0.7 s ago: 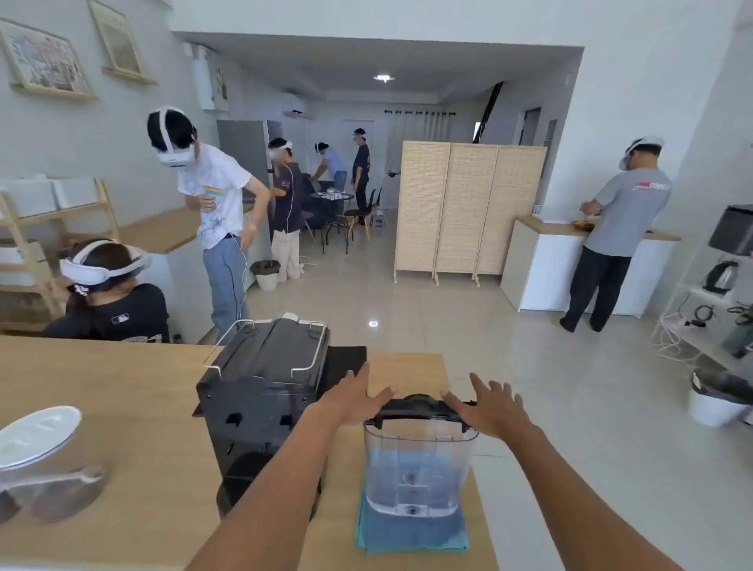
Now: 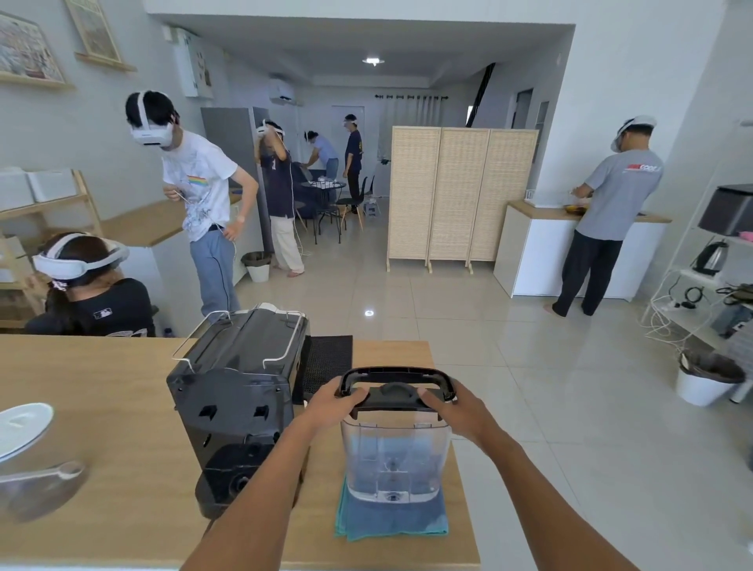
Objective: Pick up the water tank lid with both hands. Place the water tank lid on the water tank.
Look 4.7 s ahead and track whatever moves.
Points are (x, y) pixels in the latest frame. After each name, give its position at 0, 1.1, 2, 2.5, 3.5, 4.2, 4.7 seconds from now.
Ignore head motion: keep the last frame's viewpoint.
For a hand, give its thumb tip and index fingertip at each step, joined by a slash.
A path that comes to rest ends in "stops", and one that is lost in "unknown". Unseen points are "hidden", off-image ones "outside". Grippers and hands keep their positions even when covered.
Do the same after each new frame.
black water tank lid: (397, 391) (398, 390) (396, 390) (397, 395) (398, 391) (397, 407) (392, 409)
left hand: (368, 387)/(361, 387) (365, 357)/(345, 346) (365, 358)/(337, 352) (385, 382)/(364, 399) (375, 362)/(357, 356) (391, 446)/(352, 374) (383, 449)/(350, 371)
right hand: (419, 389)/(430, 379) (431, 358)/(443, 355) (431, 368)/(443, 355) (417, 381)/(440, 383) (424, 359)/(440, 351) (408, 444)/(430, 380) (404, 448)/(425, 375)

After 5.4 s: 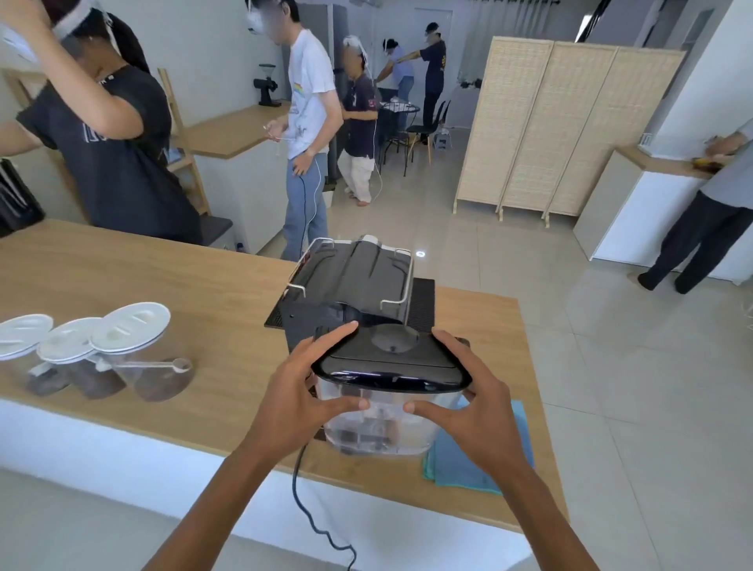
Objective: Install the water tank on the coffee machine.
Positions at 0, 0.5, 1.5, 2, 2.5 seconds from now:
black water tank lid: (393, 357) (337, 342) (326, 312) (331, 326) (333, 329)
clear plastic water tank: (382, 418) (327, 400) (311, 367) (315, 378) (316, 381)
left hand: (369, 403)/(355, 326) (317, 384)/(308, 315) (307, 346)/(297, 280) (311, 356)/(302, 292) (307, 358)/(300, 295)
right hand: (405, 408)/(432, 332) (345, 385)/(377, 323) (326, 345)/(373, 297) (333, 360)/(377, 312) (336, 364)/(377, 317)

